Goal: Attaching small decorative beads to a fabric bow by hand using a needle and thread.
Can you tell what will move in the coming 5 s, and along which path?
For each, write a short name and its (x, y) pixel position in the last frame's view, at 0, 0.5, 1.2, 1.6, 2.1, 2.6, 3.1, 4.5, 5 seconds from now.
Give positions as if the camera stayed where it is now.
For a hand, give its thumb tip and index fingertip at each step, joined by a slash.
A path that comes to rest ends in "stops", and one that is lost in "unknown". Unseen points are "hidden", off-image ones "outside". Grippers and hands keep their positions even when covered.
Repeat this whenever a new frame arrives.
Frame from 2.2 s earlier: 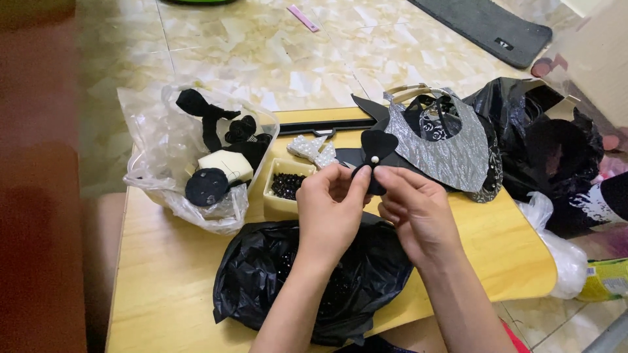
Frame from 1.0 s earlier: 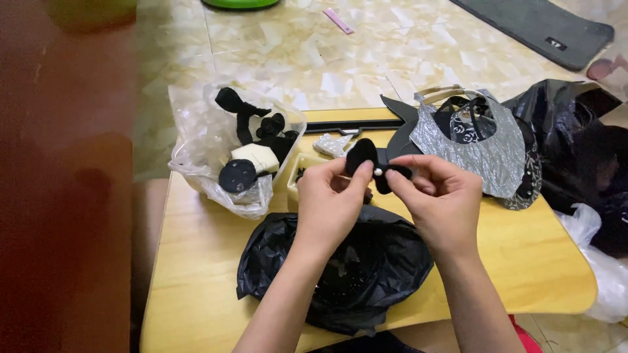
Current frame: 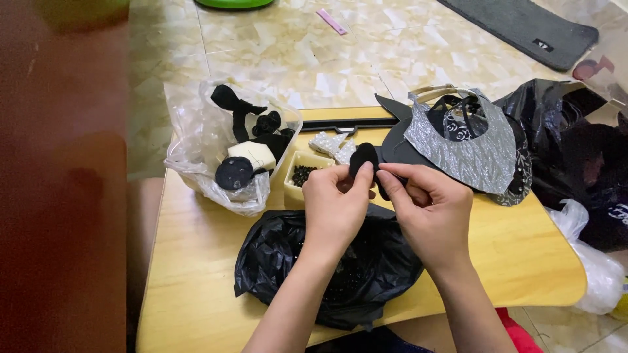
left hand: (369, 167)/(375, 189) (370, 165)/(374, 187) (367, 168)/(371, 187) (385, 166)/(376, 159) (389, 174)/(382, 175) (369, 172)/(375, 179) (368, 174)/(375, 180) (376, 173)/(379, 176) (371, 170)/(379, 175)
right hand: (383, 176)/(378, 170) (385, 173)/(382, 169) (382, 179)/(381, 172) (386, 176)/(383, 169) (390, 174)/(392, 163) (378, 183)/(384, 162) (379, 183)/(387, 161) (383, 183)/(387, 162) (392, 174)/(402, 159)

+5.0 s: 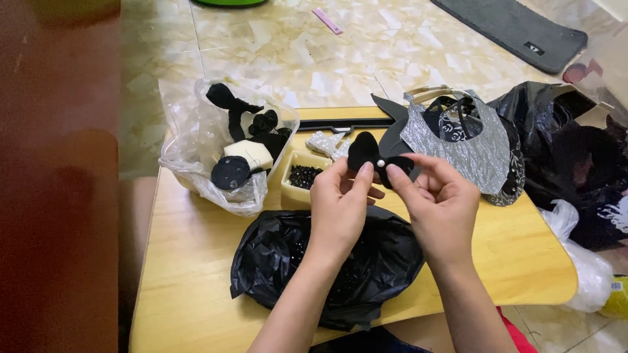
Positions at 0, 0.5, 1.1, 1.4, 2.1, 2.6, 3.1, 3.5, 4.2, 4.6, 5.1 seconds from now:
black bow with a white pearl: (380, 163) (391, 159) (386, 160) (382, 161) (386, 161) (396, 168) (399, 169) (397, 175) (396, 174) stops
left hand: (369, 167)/(378, 173) (389, 173)/(386, 161) (388, 169)/(383, 153) (386, 169)/(382, 158) (392, 172)/(379, 164) (402, 181)/(388, 164) (391, 175)/(389, 166) (392, 175)/(392, 175) (387, 174)/(384, 183) (388, 173)/(381, 182) (382, 175)/(379, 176)
right hand: (391, 171)/(401, 157) (409, 164)/(407, 171) (400, 169)/(397, 176) (398, 171)/(395, 177) (405, 167)/(403, 172) (407, 167)/(397, 176) (413, 165)/(397, 181) (407, 166)/(394, 184) (396, 171)/(399, 184) (393, 172)/(399, 182) (400, 173)/(406, 180)

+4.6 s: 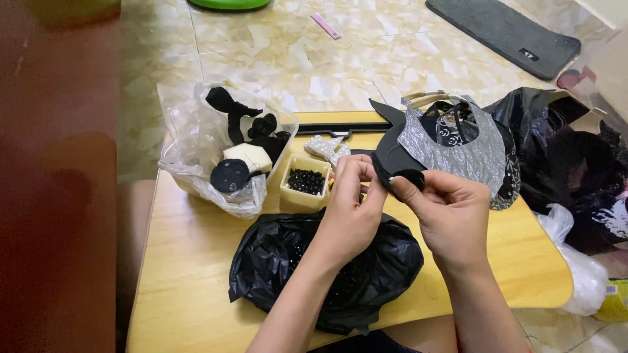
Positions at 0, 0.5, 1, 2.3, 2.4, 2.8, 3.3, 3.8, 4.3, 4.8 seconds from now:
black bow with a white pearl: (394, 176) (392, 173) (401, 174) (440, 163) (426, 172) (452, 172) stops
left hand: (387, 176)/(379, 185) (380, 178)/(377, 179) (389, 177)/(390, 173) (356, 168)/(350, 175) (355, 163)/(348, 170) (343, 157)/(341, 160) (344, 244)/(325, 232) (343, 218)/(339, 221) (329, 245)/(329, 233) (366, 192)/(358, 181)
right hand: (391, 175)/(397, 185) (398, 176)/(404, 183) (403, 173)/(402, 179) (445, 163)/(444, 170) (434, 168)/(440, 172) (415, 187)/(423, 178) (389, 212)/(390, 207) (395, 194)/(398, 189) (382, 193)/(382, 188) (385, 181)/(380, 176)

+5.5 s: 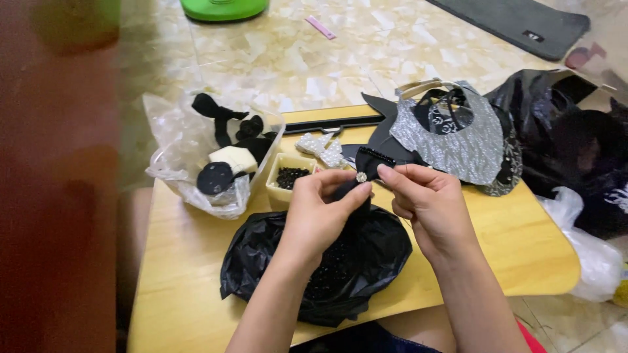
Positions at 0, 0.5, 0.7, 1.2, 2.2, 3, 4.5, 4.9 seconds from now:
black bow with a white pearl: (419, 160) (419, 160) (419, 160) (419, 160) (419, 160) (419, 160) (385, 128) (295, 123)
black beaded bow with a rhinestone center: (364, 176) (381, 161) (370, 179) (363, 181) (358, 189) (550, 218) (384, 158) (259, 138)
left hand: (370, 189)/(357, 177) (370, 188)/(358, 172) (377, 180)/(368, 171) (374, 182)/(368, 177) (364, 195)/(366, 189) (566, 218)/(545, 213) (395, 158)/(387, 153) (264, 132)/(261, 134)
right hand: (382, 170)/(384, 179) (404, 159)/(406, 167) (386, 171)/(388, 183) (403, 171)/(390, 142) (429, 182)/(439, 151) (610, 285)/(614, 287) (384, 161)/(382, 154) (312, 134)/(306, 123)

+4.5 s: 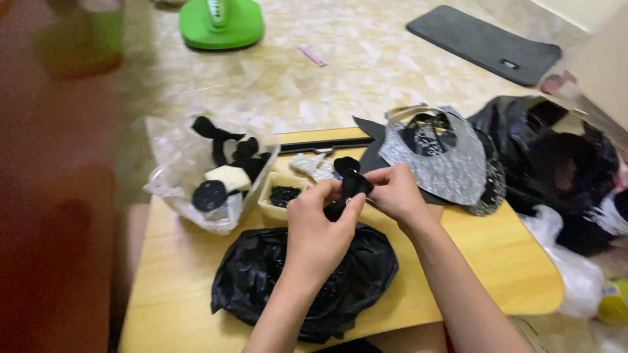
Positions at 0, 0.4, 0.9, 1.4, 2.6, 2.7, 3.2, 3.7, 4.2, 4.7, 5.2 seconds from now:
black bow with a white pearl: (347, 168) (258, 165) (236, 169) (228, 176) stops
black beaded bow with a rhinestone center: (348, 197) (216, 180) (201, 187) (271, 195) (293, 201) (295, 203) (306, 213) (308, 214) (309, 219) stops
needle with black thread: hidden hidden hidden hidden hidden hidden (318, 182) (329, 183) (326, 188) (319, 193) (338, 176)
left hand: (358, 198)/(351, 192) (222, 174)/(219, 175) (218, 177)/(189, 175) (295, 193)/(274, 186) (289, 186)/(290, 180) (290, 188)/(292, 180) (306, 190)/(307, 188) (308, 196)/(310, 192) (312, 201)/(313, 198) (314, 199)/(313, 198) (313, 204)/(314, 201)
right hand: (355, 192)/(353, 185) (279, 168)/(273, 157) (258, 173)/(243, 156) (293, 174)/(290, 165) (296, 181)/(297, 184) (297, 180)/(297, 186) (319, 181)/(316, 175) (338, 179)/(331, 178) (328, 183)/(324, 185) (323, 202)/(324, 198) (344, 171)/(328, 174)

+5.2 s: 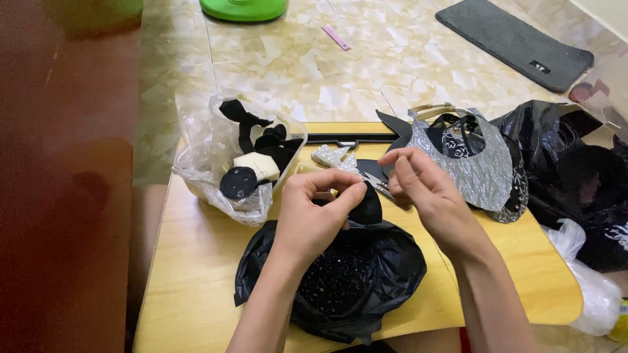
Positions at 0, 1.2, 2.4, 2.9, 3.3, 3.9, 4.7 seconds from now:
black beaded bow with a rhinestone center: (358, 208) (357, 220) (361, 223) (364, 220) (359, 220) stops
needle with black thread: (391, 163) (376, 187) (378, 195) (376, 189) (370, 187) (375, 188) (363, 190)
left hand: (363, 189)/(364, 186) (368, 199)/(370, 194) (368, 204)/(373, 199) (372, 201)/(377, 196) (366, 200)/(368, 196) (371, 199)/(372, 195) (366, 201)/(366, 199)
right hand: (399, 158)/(378, 160) (374, 192)/(379, 186) (372, 198)/(378, 193) (373, 191)/(377, 188) (370, 193)/(372, 185) (373, 192)/(375, 186) (362, 194)/(363, 189)

